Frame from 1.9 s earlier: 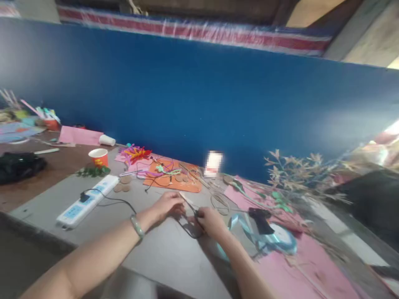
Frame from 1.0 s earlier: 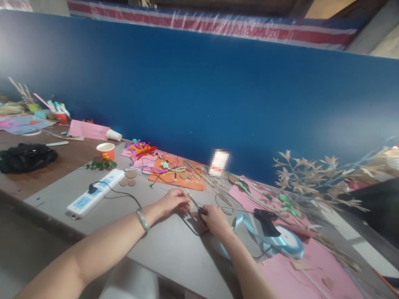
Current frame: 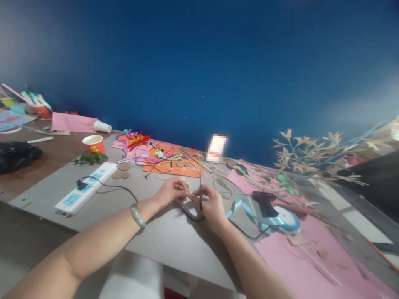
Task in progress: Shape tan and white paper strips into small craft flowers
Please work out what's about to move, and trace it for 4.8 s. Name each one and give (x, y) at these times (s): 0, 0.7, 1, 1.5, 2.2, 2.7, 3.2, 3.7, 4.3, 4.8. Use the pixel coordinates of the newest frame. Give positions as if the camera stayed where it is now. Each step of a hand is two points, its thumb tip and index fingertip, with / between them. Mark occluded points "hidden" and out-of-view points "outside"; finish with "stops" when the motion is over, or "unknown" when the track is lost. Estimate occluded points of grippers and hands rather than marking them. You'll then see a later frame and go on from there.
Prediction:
fringed tan paper strips: (190, 194) (190, 192) (191, 193) (192, 193) (183, 183) stops
left hand: (192, 194)/(187, 190) (193, 193)/(188, 194) (192, 194)/(191, 194) (193, 194)/(190, 195) (181, 174)/(178, 177) (182, 177)/(178, 179) (182, 180)/(180, 181) stops
right hand: (191, 194)/(196, 196) (197, 193)/(198, 195) (196, 193)/(198, 195) (197, 193)/(198, 194) (194, 195)/(201, 196) (192, 199)/(202, 202) (190, 200)/(204, 204) stops

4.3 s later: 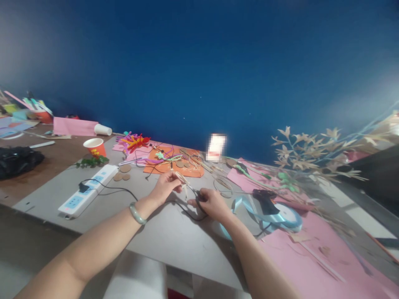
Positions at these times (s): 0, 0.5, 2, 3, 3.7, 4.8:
black-handled scissors: (195, 194) (196, 194) (197, 194) (197, 194) (204, 184) (195, 215)
left hand: (183, 181)/(181, 181) (183, 181)/(180, 182) (185, 182)/(187, 186) (187, 186)/(188, 190) (181, 179)/(178, 182) (185, 188)/(184, 191)
right hand: (190, 200)/(203, 203) (194, 200)/(206, 203) (194, 198)/(206, 204) (194, 199)/(205, 205) (201, 190)/(209, 195) (208, 217)/(208, 216)

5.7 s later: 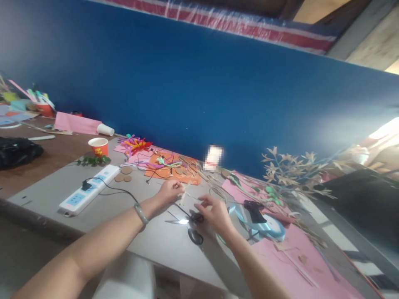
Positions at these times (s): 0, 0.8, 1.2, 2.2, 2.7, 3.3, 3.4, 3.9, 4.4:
fringed tan paper strips: (185, 193) (185, 193) (184, 195) (179, 193) (179, 193) (183, 194) (183, 195) (180, 193) (174, 186)
left hand: (184, 190)/(181, 191) (185, 186)/(183, 191) (187, 189)/(185, 191) (180, 186)/(182, 183) (182, 184)/(184, 185) (181, 180)/(189, 186) (183, 182)/(190, 187) (184, 188)/(182, 184) (171, 174)/(178, 178)
right hand: (197, 203)/(198, 201) (194, 186)/(194, 191) (186, 190)/(187, 195) (194, 185)/(194, 192) (195, 185)/(197, 192) (196, 184)/(195, 192) (194, 184)/(193, 192) (195, 184)/(192, 190) (183, 201)/(179, 199)

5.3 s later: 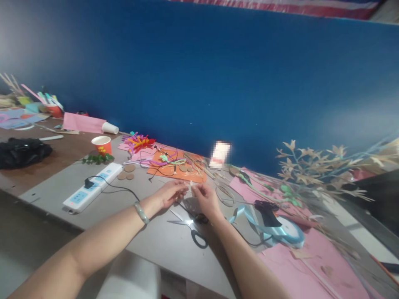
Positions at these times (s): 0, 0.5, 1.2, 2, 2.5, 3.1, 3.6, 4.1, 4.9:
fringed tan paper strips: (183, 194) (171, 183) (142, 176) (145, 179) stops
wide tan paper piece: (190, 190) (182, 187) (182, 187) (182, 187) (181, 177) (189, 192) (190, 190) (191, 188) (191, 186)
left hand: (189, 186)/(188, 186) (177, 174)/(177, 176) (153, 161)/(153, 170) (179, 184)/(175, 184) (187, 183)/(182, 183) (192, 190)/(186, 190) stops
right hand: (193, 186)/(194, 192) (201, 183)/(198, 189) (199, 185)/(198, 190) (204, 189)/(203, 192) (202, 196)/(201, 199) (193, 190)/(195, 196) (194, 191)/(195, 194) (199, 188)/(197, 191) (193, 190)/(195, 194)

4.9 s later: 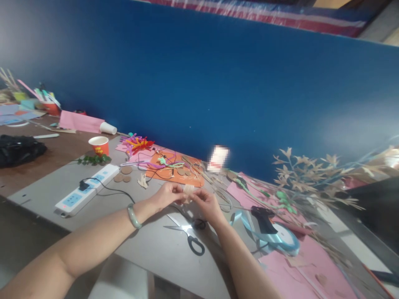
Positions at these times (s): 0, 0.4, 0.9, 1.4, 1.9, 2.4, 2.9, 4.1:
black-handled scissors: (188, 231) (188, 231) (188, 231) (188, 230) (191, 229) (198, 206) (196, 195) (194, 194)
wide tan paper piece: (188, 190) (188, 194) (184, 197) (171, 176) (173, 180) (169, 175) (171, 173) (174, 174)
left hand: (189, 196)/(182, 196) (188, 195)/(181, 194) (190, 196)/(186, 201) (176, 175)/(174, 181) (179, 181)/(177, 182) (177, 180)/(175, 179) (178, 178)/(175, 176) (179, 178)/(178, 180)
right hand: (190, 194)/(192, 199) (191, 193)/(192, 198) (188, 196)/(188, 201) (199, 234)/(199, 227) (204, 231)/(199, 228) (202, 211)/(201, 210) (192, 201)/(198, 198) (186, 197)/(194, 198)

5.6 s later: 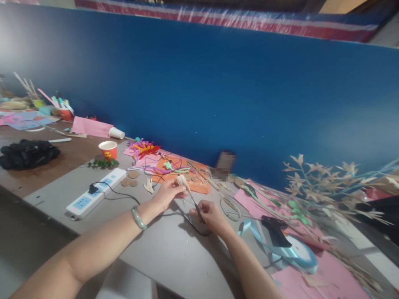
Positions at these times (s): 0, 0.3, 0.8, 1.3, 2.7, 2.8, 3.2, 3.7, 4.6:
wide tan paper piece: (181, 181) (181, 181) (184, 186) (184, 189) (183, 185) stops
left hand: (187, 187)/(185, 187) (188, 187)/(185, 189) (190, 192)/(187, 193) (191, 195)/(187, 195) (187, 190)/(184, 190) stops

